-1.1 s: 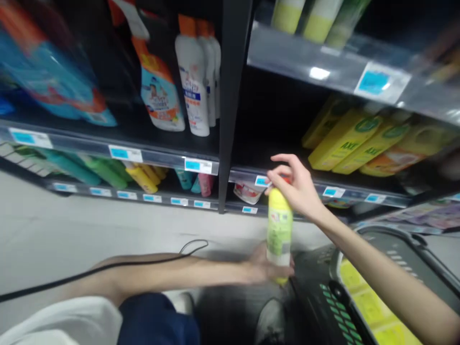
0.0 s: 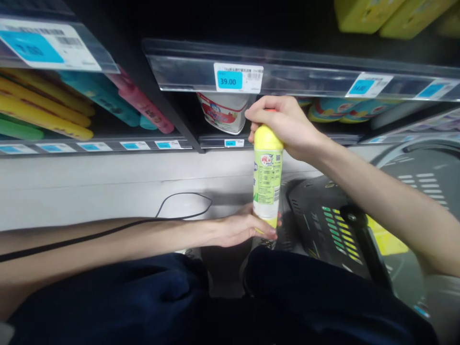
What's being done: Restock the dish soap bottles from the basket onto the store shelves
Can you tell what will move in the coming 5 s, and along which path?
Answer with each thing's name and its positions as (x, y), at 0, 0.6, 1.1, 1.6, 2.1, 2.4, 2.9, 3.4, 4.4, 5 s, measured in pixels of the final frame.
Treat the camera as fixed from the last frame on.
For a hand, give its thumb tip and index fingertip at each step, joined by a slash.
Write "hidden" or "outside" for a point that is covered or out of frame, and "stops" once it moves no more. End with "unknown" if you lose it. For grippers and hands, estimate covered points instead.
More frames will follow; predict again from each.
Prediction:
yellow dish soap bottle with red cap: (267, 175) (271, 172) (272, 172) (270, 173) (265, 169) (254, 181) (250, 181) (258, 187) (259, 192) (258, 193)
left hand: (278, 236)/(279, 213) (280, 237)/(282, 212) (281, 234)/(283, 214) (281, 233)/(282, 214) (275, 229)/(266, 206) (267, 238)/(264, 218) (261, 236)/(258, 220) (261, 240)/(258, 221) (259, 253)/(262, 239) (259, 254)/(262, 240)
right hand: (240, 112)/(256, 115) (248, 113)/(258, 116) (241, 113)/(259, 114) (242, 116)/(256, 117) (244, 132)/(252, 130) (252, 174)/(238, 143) (250, 174)/(241, 147) (243, 163)/(253, 154) (252, 178)/(260, 165) (251, 180)/(260, 167)

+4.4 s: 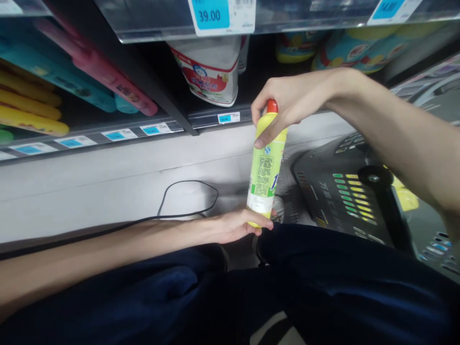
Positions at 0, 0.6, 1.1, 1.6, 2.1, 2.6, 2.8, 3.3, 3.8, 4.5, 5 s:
left hand: (273, 226)/(274, 212) (273, 227)/(274, 214) (274, 227)/(273, 214) (273, 226)/(273, 213) (270, 226)/(270, 213) (273, 229)/(274, 215) (273, 228)/(273, 216) (274, 237)/(274, 224) (276, 227)/(273, 217) (279, 219)/(272, 219) (274, 222)/(271, 215)
right hand: (257, 149)/(263, 134) (256, 151)/(264, 136) (257, 151)/(266, 138) (252, 149)/(268, 137) (266, 156)/(254, 137) (257, 154)/(258, 135) (255, 151)/(259, 135) (268, 158)/(249, 136) (259, 160)/(248, 135) (257, 154)/(248, 132) (257, 156)/(247, 133)

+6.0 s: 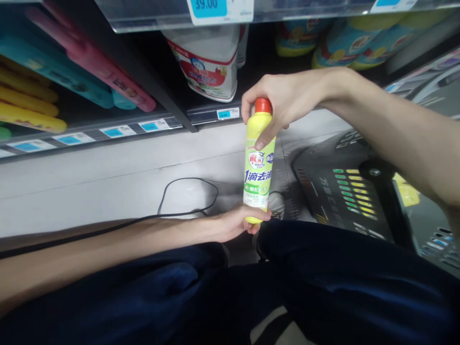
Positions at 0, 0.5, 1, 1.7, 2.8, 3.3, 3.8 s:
right hand: (257, 150)/(247, 128) (258, 152)/(247, 129) (257, 151)/(246, 130) (261, 153)/(250, 129) (259, 152)/(248, 129) (255, 150)/(250, 125) (247, 143)/(256, 126)

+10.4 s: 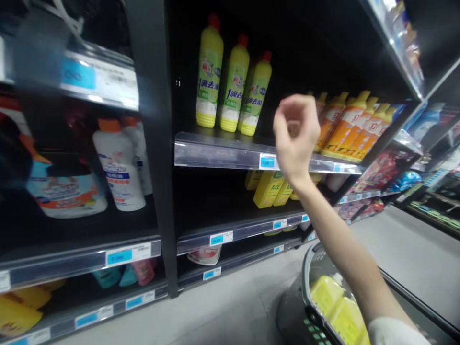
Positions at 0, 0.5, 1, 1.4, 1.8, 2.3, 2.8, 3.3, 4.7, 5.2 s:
shrink-wrapped three-pack of yellow dish soap: (345, 316) (345, 316) (345, 316) (345, 316) (345, 316) (345, 316) (345, 316) (345, 316) (345, 316) (351, 324)
right hand: (258, 137)/(252, 128) outside outside/(236, 328) outside/(240, 319) (246, 340)/(240, 319) (247, 343)/(244, 320) (248, 340)/(244, 321) (247, 343)/(242, 320) (368, 298)/(379, 301) (367, 331)/(365, 334)

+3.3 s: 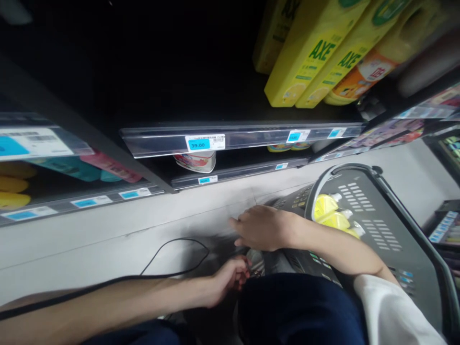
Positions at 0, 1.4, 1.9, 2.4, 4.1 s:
shrink-wrapped three-pack of yellow dish soap: (336, 220) (336, 220) (332, 228) (328, 232) (231, 210)
left hand: (244, 270)/(250, 266) (246, 274)/(249, 271) (247, 267)/(247, 265) (256, 255)/(256, 252) (188, 245)/(183, 208)
right hand: (237, 244)/(235, 224) (368, 220)/(376, 223) (343, 234)/(338, 234) (341, 235)/(338, 234) (240, 219)/(245, 181)

